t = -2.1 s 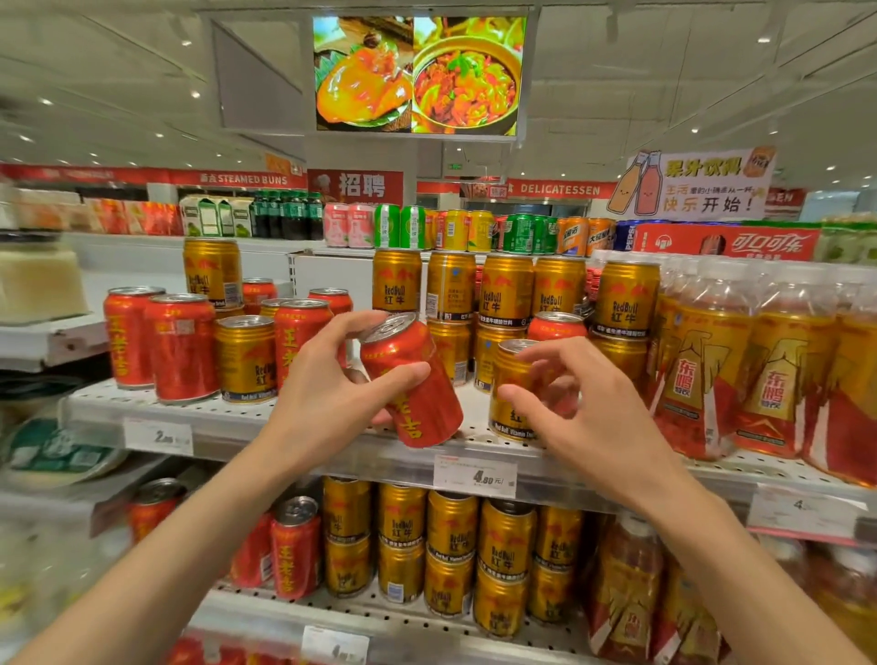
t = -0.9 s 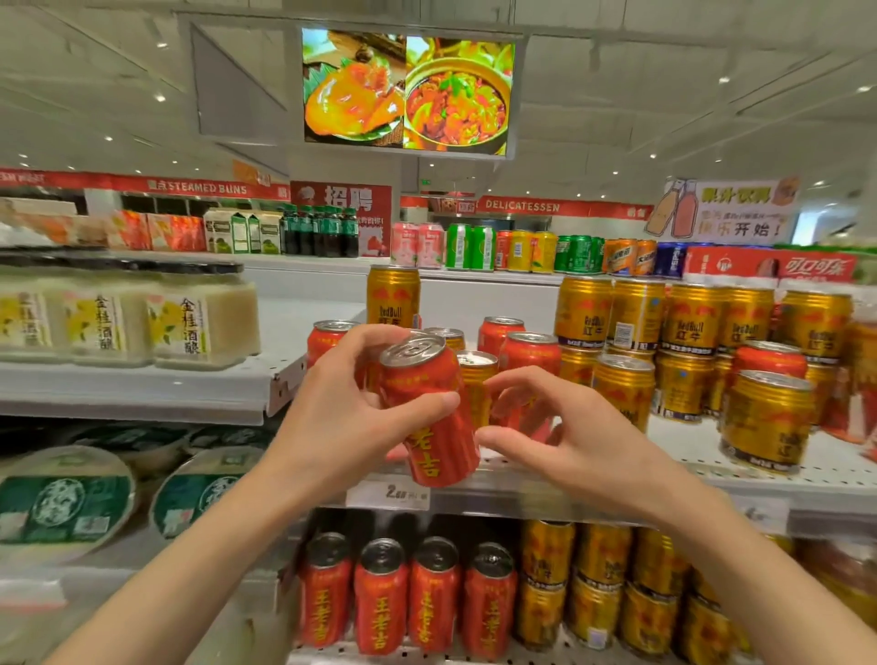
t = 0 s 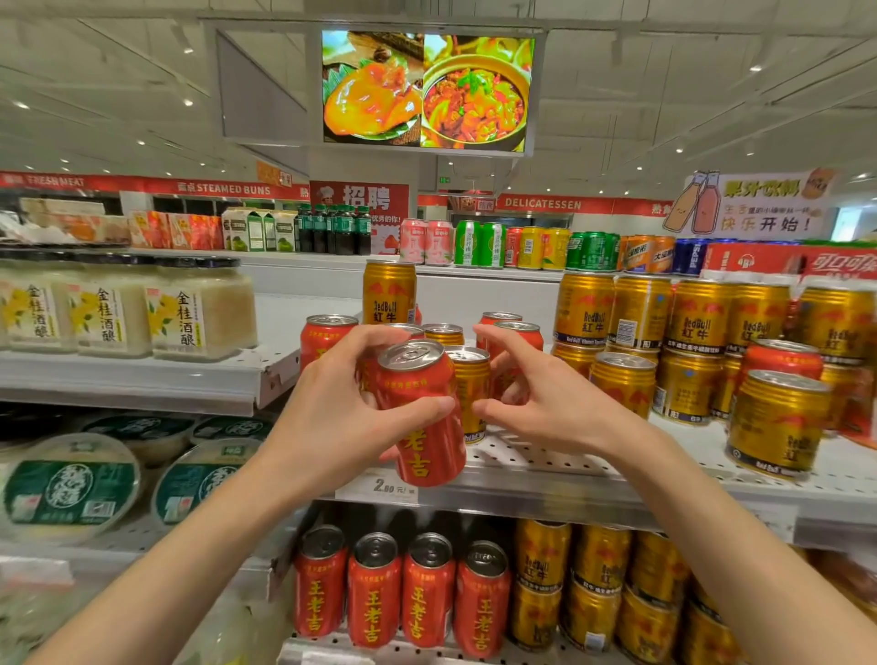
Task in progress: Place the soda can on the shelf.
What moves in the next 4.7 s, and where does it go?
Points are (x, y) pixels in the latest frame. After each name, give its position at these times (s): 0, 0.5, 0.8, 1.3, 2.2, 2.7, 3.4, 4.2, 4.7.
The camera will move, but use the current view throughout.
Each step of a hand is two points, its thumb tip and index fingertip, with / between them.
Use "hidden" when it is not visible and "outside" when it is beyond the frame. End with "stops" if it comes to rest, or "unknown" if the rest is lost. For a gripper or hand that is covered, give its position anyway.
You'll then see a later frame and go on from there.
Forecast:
red Wanglaoji can: (421, 413) (417, 414) (445, 408) (475, 395) (477, 392) (477, 391) (521, 395) stops
gold Red Bull can: (467, 392) (470, 389) (523, 401) (665, 422) (688, 414) (687, 441) stops
gold Red Bull can: (389, 292) (389, 292) (389, 292) (389, 292) (389, 292) (389, 292) (389, 292) (388, 292) (410, 281)
left hand: (455, 408)/(418, 326) (450, 407)/(414, 326) (484, 399)/(441, 323) (524, 367)/(477, 313) (527, 369)/(465, 307) (429, 367)/(415, 331) (417, 371)/(407, 330) (412, 369)/(389, 321) (415, 370)/(392, 322)
right hand: (471, 400)/(470, 323) (458, 383)/(487, 363) (522, 382)/(551, 362) (662, 400)/(698, 383) (685, 389)/(699, 361) (489, 369)/(504, 308) (493, 378)/(518, 321) (380, 273)/(400, 257) (403, 257)/(432, 250)

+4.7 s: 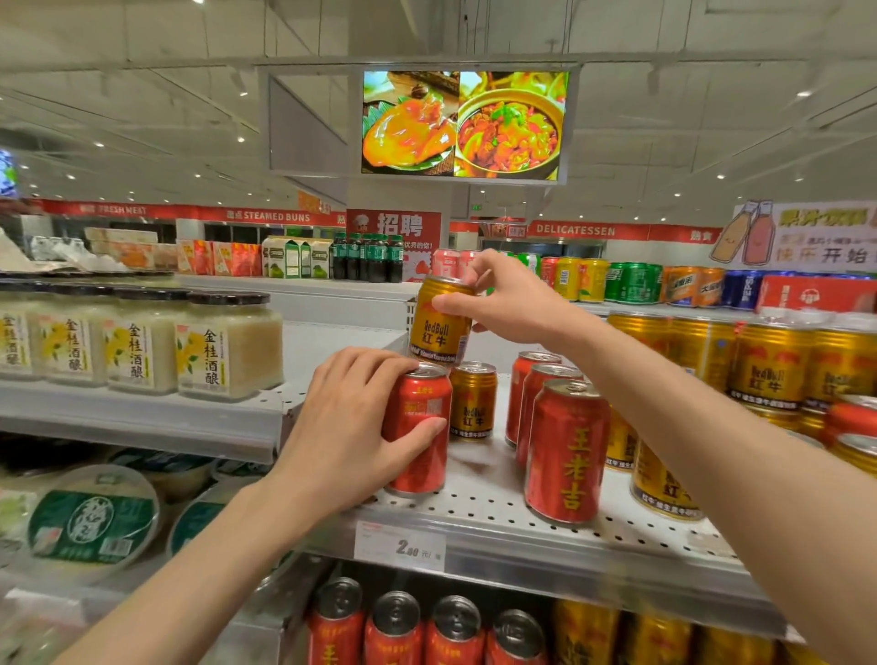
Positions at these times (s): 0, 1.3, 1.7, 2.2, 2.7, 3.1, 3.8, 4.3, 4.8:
red Wanglaoji can: (417, 431) (441, 439) (441, 439) (441, 439) (441, 439) (415, 426) (415, 423) (415, 427) (424, 431)
gold Red Bull can: (441, 319) (655, 479) (653, 480) (670, 474) (659, 469) stops
gold Red Bull can: hidden hidden hidden hidden hidden hidden hidden (462, 415) (524, 322)
left hand: (445, 421)/(421, 365) (612, 442)/(586, 379) (613, 445)/(585, 374) (625, 445)/(588, 368) (499, 392)/(483, 360) (436, 393)/(414, 373) (432, 395)/(416, 371) (435, 397)/(416, 372) (438, 393)/(425, 371)
right hand: (435, 295)/(465, 287) (647, 458)/(678, 434) (630, 476)/(660, 429) (646, 473)/(670, 426) (595, 377)/(600, 375) (458, 358)/(467, 356) (439, 385)/(452, 376) (450, 412)/(435, 369) (525, 296)/(529, 271)

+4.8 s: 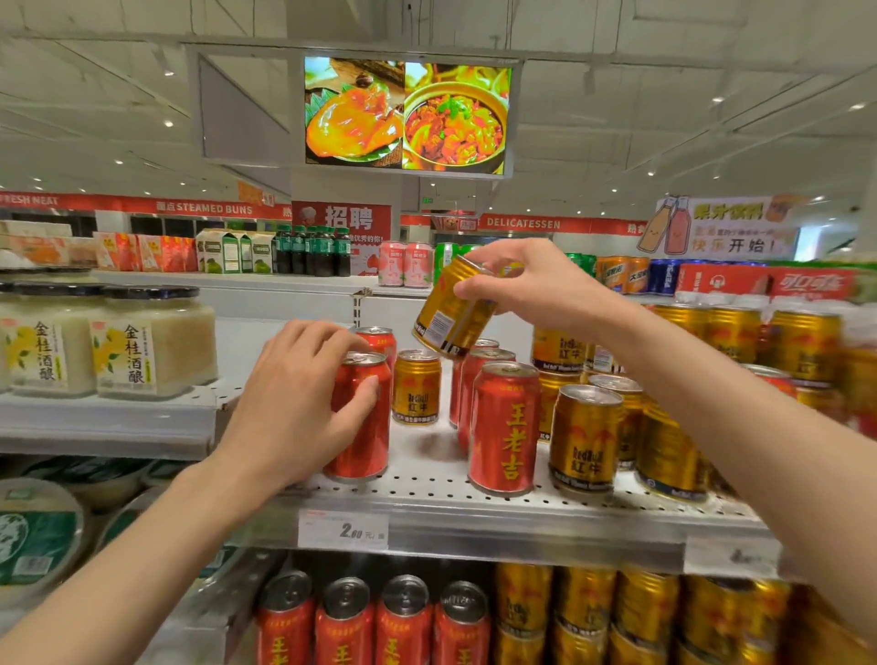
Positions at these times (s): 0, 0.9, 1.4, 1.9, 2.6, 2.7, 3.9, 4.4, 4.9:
gold Red Bull can: (456, 308) (644, 449) (636, 452) (637, 452) (631, 441) stops
gold Red Bull can: (417, 385) (417, 385) (417, 385) (417, 385) (417, 385) (417, 385) (410, 387) (438, 310) (495, 348)
left hand: (374, 380)/(362, 359) (540, 433)/(521, 368) (538, 432)/(521, 368) (539, 433)/(521, 367) (502, 402)/(491, 349) (463, 385)/(456, 349) (378, 375)/(370, 362) (392, 372)/(377, 349) (472, 411)/(445, 353)
right hand: (455, 283)/(461, 260) (641, 430)/(609, 381) (636, 440)/(604, 382) (633, 442)/(608, 396) (621, 400)/(608, 376) (590, 379)/(583, 368) (404, 388)/(417, 366) (439, 286)/(463, 273) (519, 313)/(548, 318)

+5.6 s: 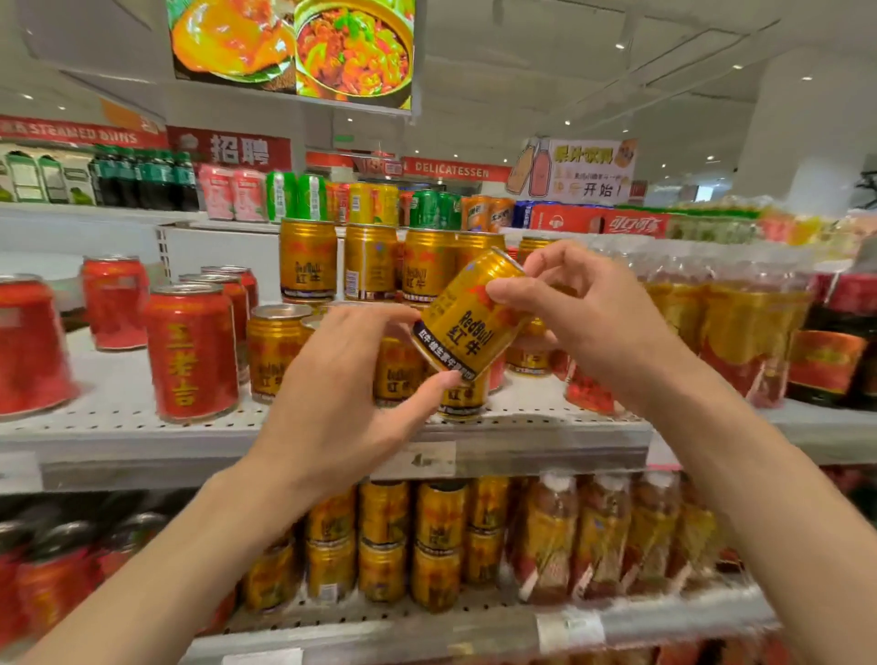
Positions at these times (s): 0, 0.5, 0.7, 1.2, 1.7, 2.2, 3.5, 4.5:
red Wanglaoji can: (480, 304) (480, 304) (480, 304) (475, 307) (491, 280) (491, 246) outside (0, 347)
gold Red Bull can: (473, 315) (529, 353) (520, 369) (517, 356) stops
left hand: (450, 377)/(417, 320) (470, 378)/(453, 332) (471, 373)/(453, 335) (479, 364)/(459, 323) (481, 350)/(463, 318) (481, 305)/(442, 222) outside outside
right hand: (492, 283)/(515, 282) (518, 335)/(542, 315) (507, 350)/(523, 330) (453, 298)/(489, 293) (490, 227)/(516, 214) (538, 192)/(527, 198) outside/(50, 175) outside

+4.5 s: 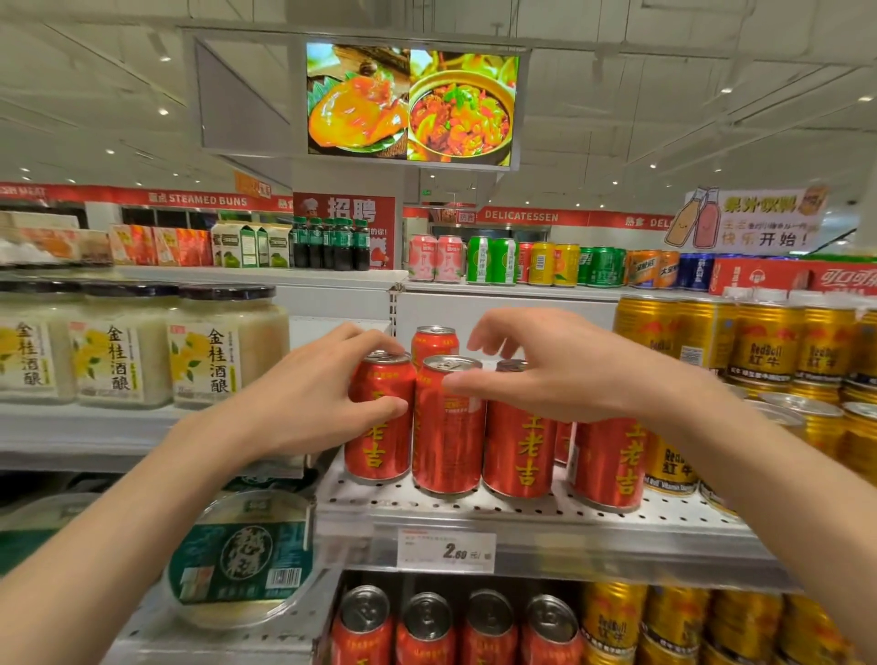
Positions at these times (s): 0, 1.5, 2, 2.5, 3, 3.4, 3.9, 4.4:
red Wanglaoji can: (610, 457) (610, 457) (612, 439) (603, 436) (588, 431) stops
left hand: (411, 398)/(412, 343) (479, 417)/(463, 351) (533, 407)/(508, 344) (548, 405)/(524, 358) (546, 406)/(523, 359) (534, 389)/(512, 350) (437, 348)/(420, 346) (428, 350)/(406, 350)
right hand: (445, 380)/(468, 352) (504, 412)/(492, 353) (567, 387)/(556, 340) (599, 403)/(578, 358) (584, 399)/(570, 354) (580, 377)/(575, 345) (473, 321)/(473, 322) (422, 346)/(441, 332)

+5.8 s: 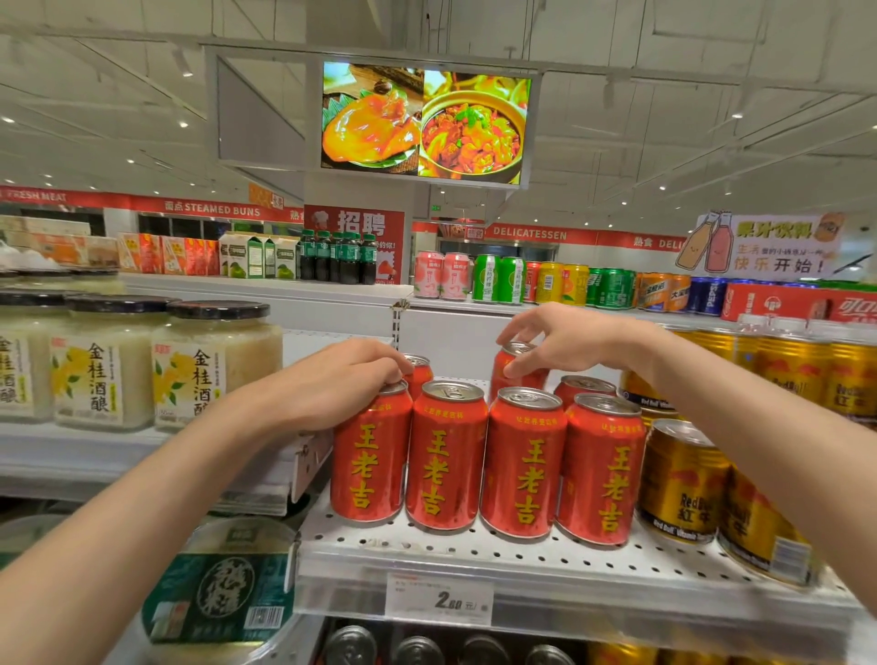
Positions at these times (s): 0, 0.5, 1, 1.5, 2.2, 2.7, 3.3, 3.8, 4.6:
red Wanglaoji can: (584, 388) (584, 388) (581, 392) (546, 387) (536, 384) (525, 383) (527, 383) (523, 377) (520, 382)
red Wanglaoji can: (518, 370) (465, 373) (469, 373) (469, 373) (469, 373) (469, 373) (469, 373) (467, 376) (457, 376)
left hand: (395, 365)/(419, 370) (399, 367)/(421, 372) (403, 371)/(423, 380) (399, 369)/(421, 378) (436, 369)/(425, 344) (428, 375)/(419, 354) (436, 365)/(431, 355) (453, 364)/(449, 368) (447, 351)/(441, 356)
right hand: (501, 368)/(495, 342) (462, 384)/(442, 358) (542, 395)/(553, 389) (505, 382)/(504, 362) (476, 384)/(477, 359) (464, 384)/(466, 368) (466, 388)/(461, 364) (515, 388)/(503, 366) (495, 371)/(494, 373)

